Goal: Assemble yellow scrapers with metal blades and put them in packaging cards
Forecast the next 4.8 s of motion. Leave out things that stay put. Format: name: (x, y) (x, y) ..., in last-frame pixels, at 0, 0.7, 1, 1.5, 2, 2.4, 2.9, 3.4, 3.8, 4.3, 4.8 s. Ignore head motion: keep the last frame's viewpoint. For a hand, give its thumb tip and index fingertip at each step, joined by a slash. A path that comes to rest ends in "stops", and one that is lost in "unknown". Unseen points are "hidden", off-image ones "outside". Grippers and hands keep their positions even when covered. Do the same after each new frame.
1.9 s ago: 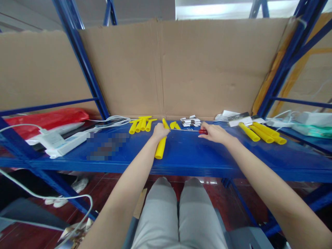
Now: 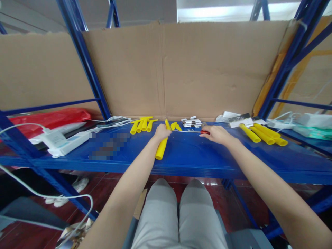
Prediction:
right hand: (200, 134)/(202, 134) (200, 134)/(203, 134) (200, 135)/(203, 136) (201, 135)/(203, 138) (201, 136)/(202, 135) (202, 134)/(204, 134) (201, 135)/(204, 136) (204, 136)/(207, 137) (205, 136)/(206, 137) (203, 134)/(203, 133) (192, 127)/(191, 128)

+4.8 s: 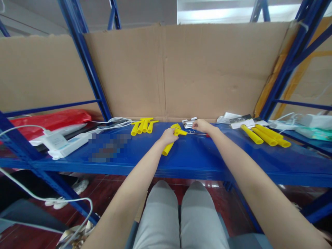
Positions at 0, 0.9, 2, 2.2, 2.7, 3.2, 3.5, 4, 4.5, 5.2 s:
right hand: (194, 128)/(192, 130) (191, 131)/(191, 132) (191, 132)/(193, 132) (193, 133)/(192, 133) (191, 129)/(191, 130) (185, 131)/(184, 132) (187, 131)/(184, 134) (191, 132)/(183, 132) (190, 132)/(181, 133) (191, 128)/(183, 130)

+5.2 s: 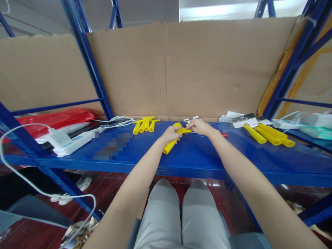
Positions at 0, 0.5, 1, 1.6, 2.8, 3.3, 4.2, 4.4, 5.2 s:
left hand: (181, 136)/(182, 128) (181, 135)/(188, 130) (183, 135)/(185, 125) (184, 130)/(180, 122) (183, 126)/(180, 122) (181, 128)/(179, 122) (182, 128)/(180, 122) (182, 128)/(180, 122) (183, 132)/(184, 129)
right hand: (192, 127)/(184, 128) (190, 127)/(185, 126) (185, 121)/(183, 123) (203, 120)/(200, 121) (204, 128)/(201, 128) stops

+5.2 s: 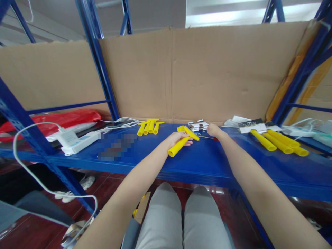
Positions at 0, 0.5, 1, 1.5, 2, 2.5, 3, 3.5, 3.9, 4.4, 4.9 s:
left hand: (188, 136)/(189, 132) (191, 138)/(193, 134) (189, 137)/(193, 134) (190, 135)/(192, 133) (190, 136)/(193, 132) (193, 135)/(195, 130) (193, 136)/(194, 131) (189, 132)/(189, 126) (183, 128)/(182, 122) stops
right hand: (208, 131)/(206, 131) (191, 132)/(192, 131) (188, 131)/(191, 131) (187, 129)/(191, 130) (186, 129)/(191, 130) (188, 128)/(192, 130) (186, 128)/(190, 132) (192, 122)/(192, 123) (208, 121)/(206, 122) (211, 136)/(214, 136) (211, 139)/(213, 139)

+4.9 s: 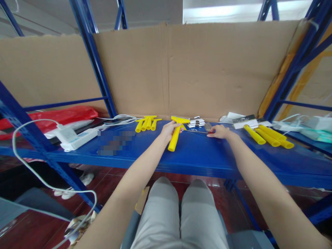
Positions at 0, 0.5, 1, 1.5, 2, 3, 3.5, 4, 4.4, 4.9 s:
red-handled screwdriver: (206, 133) (208, 133) (209, 128) (211, 120) (210, 120) stops
left hand: (181, 125)/(179, 119) (181, 125)/(179, 119) (181, 125)/(179, 119) (181, 126)/(179, 120) (182, 130)/(180, 125) stops
right hand: (207, 135)/(209, 135) (208, 133)/(209, 135) (208, 130)/(210, 131) (211, 122)/(212, 121) (210, 123)/(212, 122) (209, 127)/(212, 126) (209, 128)/(212, 126) (210, 127)/(212, 126) (210, 124)/(211, 123) (210, 126)/(213, 125)

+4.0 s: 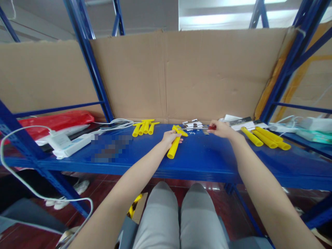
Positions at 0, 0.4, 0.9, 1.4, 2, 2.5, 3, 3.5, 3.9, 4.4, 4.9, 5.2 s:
yellow T-shaped scraper: (175, 142) (176, 142) (175, 142) (175, 142) (175, 142) (171, 139) (166, 131) (164, 122) stops
red-handled screwdriver: (207, 127) (207, 126) (207, 127) (207, 127) (207, 127) (204, 123) (201, 122) (199, 121) (199, 121) (198, 122) stops
left hand: (181, 135)/(178, 129) (182, 135)/(180, 129) (182, 134)/(178, 129) (181, 134)/(177, 129) (181, 134)/(177, 129) (177, 131)/(174, 123) (170, 123)/(169, 115) (166, 121)/(166, 112) stops
right hand: (207, 130)/(210, 129) (207, 127)/(209, 126) (208, 129)/(211, 128) (208, 129)/(210, 128) (208, 129)/(211, 128) (206, 124)/(207, 124) (202, 123)/(203, 123) (203, 123)/(202, 122) (201, 123)/(202, 121) (199, 124)/(200, 125) stops

